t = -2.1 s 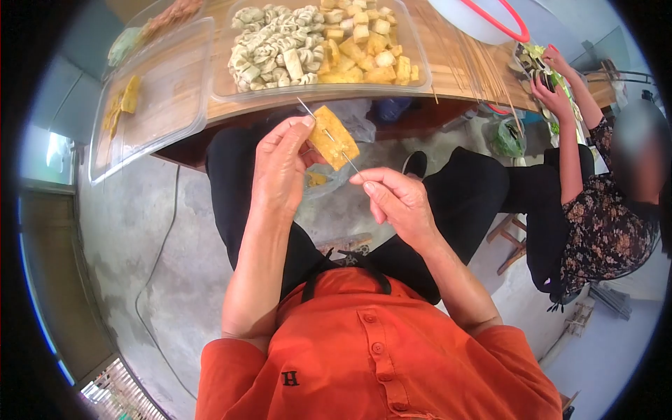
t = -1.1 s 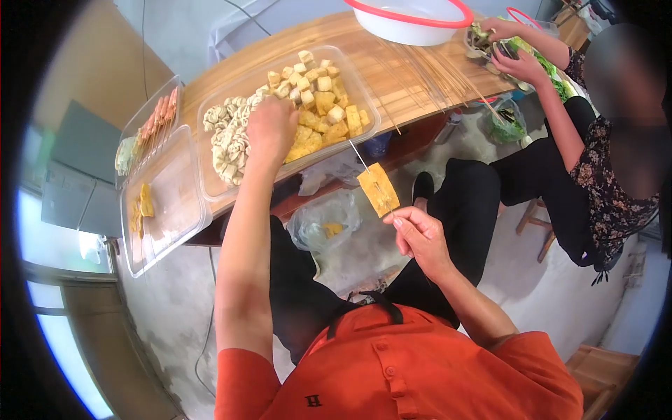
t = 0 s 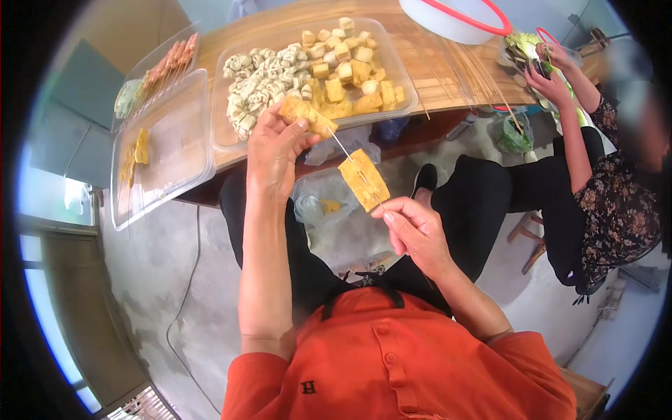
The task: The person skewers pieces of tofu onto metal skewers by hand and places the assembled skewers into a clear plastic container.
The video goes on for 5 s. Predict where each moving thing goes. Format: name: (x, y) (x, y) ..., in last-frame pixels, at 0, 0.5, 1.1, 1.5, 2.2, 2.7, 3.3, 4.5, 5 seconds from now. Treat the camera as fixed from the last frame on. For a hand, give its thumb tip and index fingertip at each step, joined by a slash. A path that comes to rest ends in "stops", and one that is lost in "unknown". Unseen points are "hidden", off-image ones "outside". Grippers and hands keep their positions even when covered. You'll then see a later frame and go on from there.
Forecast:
thin metal skewer: (378, 207) (372, 206) (372, 210) (372, 210) (379, 209) (380, 207) (371, 205) (368, 167) (334, 141)
wide fried tofu slice: (363, 180) (357, 186) (357, 188) (356, 184) (361, 186) (363, 184) (353, 182) (361, 135) (329, 113)
fried tofu slice: (308, 115) (307, 125) (307, 130) (315, 141) (322, 147) (329, 150) (317, 145) (346, 78) (317, 57)
left hand: (302, 113)/(295, 97) (299, 128)/(289, 110) (306, 137)/(296, 119) (301, 139)/(301, 124) (311, 150)/(303, 126) (325, 159)/(315, 131) (312, 152)/(303, 127) (336, 199)/(338, 198) (348, 206)/(347, 197)
right hand: (389, 216)/(377, 218) (381, 220)/(371, 223) (380, 222)/(370, 224) (379, 220)/(369, 216) (383, 217)/(375, 210) (383, 215)/(376, 209) (380, 218)/(369, 214) (375, 182)/(359, 177) (343, 159)/(325, 155)

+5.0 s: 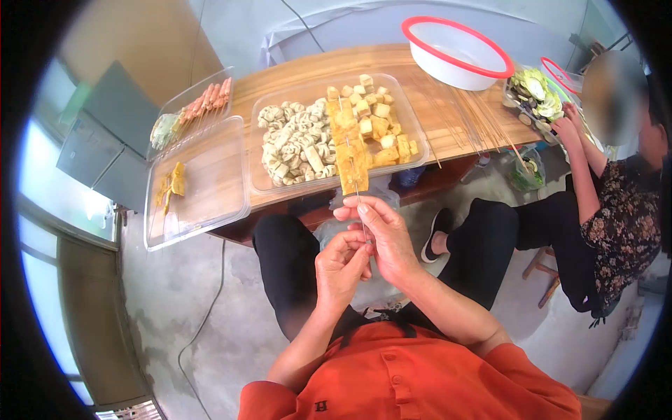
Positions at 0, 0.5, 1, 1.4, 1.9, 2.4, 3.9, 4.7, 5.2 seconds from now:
thin metal skewer: (357, 191) (249, 205) (180, 226) (160, 224) (158, 218) (159, 216) hidden hidden hidden
wide fried tofu slice: (353, 168) (240, 180) (171, 202) (159, 202) (164, 202) (164, 203) hidden hidden hidden
fried tofu slice: (342, 120) (227, 142) (160, 171) (158, 182) (168, 184) (168, 185) hidden hidden hidden
thin metal skewer: hidden hidden hidden hidden hidden hidden (480, 168) (436, 243) (351, 199)
left hand: (369, 245)/(367, 238) (267, 246)/(265, 241) (194, 259)/(194, 254) (160, 250)/(160, 246) (160, 237)/(161, 235) (169, 226)/(167, 219) (320, 153)/(319, 142) (368, 182)/(369, 168) (374, 187)/(388, 183)
right hand: (365, 206)/(350, 203) (383, 227)/(371, 228) (402, 228)/(391, 230) (403, 230)/(392, 232) (402, 232)/(392, 233) (402, 232)/(391, 234) (479, 157)/(479, 160) (422, 261)/(420, 266) (390, 255)/(382, 250)

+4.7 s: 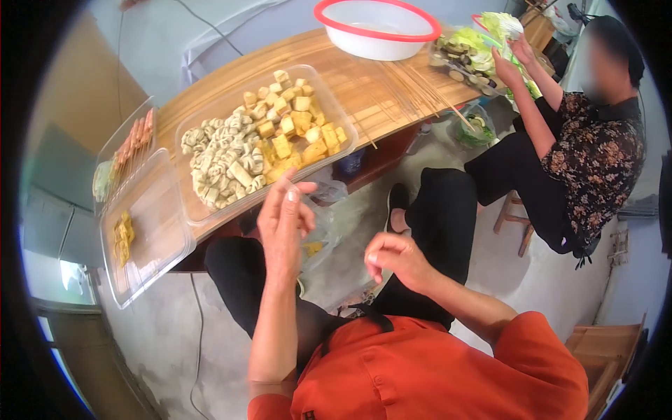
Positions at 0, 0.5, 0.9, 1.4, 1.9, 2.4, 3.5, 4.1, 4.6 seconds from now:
thin metal skewer: (384, 233) (279, 211) (358, 176) (363, 176) (316, 205) (297, 229) (318, 243) (321, 247) (323, 250)
narrow fried tofu strip: hidden hidden hidden hidden (229, 163) (222, 171) (251, 183) (252, 188) (253, 191)
left hand: (291, 189)/(292, 172) (299, 193)/(314, 184) (276, 162)/(270, 158) (260, 160)/(251, 161) (229, 177)/(227, 173) (226, 186)/(225, 182) (256, 197)/(252, 193) (257, 201)/(255, 197) (259, 203)/(256, 199)
right hand: (373, 255)/(372, 261) (336, 259)/(328, 254) (373, 220)/(360, 228) (377, 216)/(364, 224) (358, 252)/(338, 246) (343, 272)/(324, 269) (328, 254)/(309, 229) stops

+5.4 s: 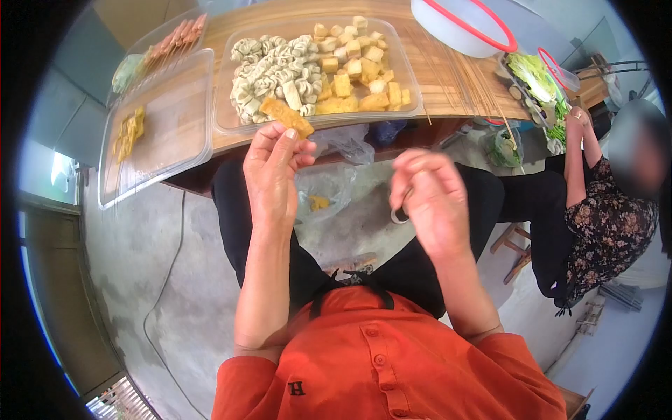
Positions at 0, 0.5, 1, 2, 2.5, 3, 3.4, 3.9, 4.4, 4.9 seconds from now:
thin metal skewer: (407, 189) (442, 142) (386, 203) (390, 190) (361, 204) (363, 206) (363, 207) (361, 210) (371, 203) (369, 213)
narrow fried tofu strip: (287, 118) (325, 159) (288, 143) (279, 135) (279, 134) (288, 137) (310, 146) (319, 150) (323, 156) (311, 163)
left hand: (289, 132)/(285, 129) (328, 169)/(327, 151) (291, 154)/(293, 141) (279, 148)/(280, 143) (284, 149)/(280, 144) (295, 154)/(292, 148) (294, 149)/(295, 144) (316, 160)/(299, 142) (327, 173)/(315, 152) (293, 156)/(292, 144)
right hand: (425, 174)/(416, 168) (479, 140)/(483, 134) (402, 177)/(387, 162) (380, 175)/(361, 161) (358, 203)/(335, 193) (358, 200)/(336, 190) (354, 202)/(339, 186) (352, 204)/(345, 184) (363, 196)/(346, 183) (366, 209)/(347, 197)

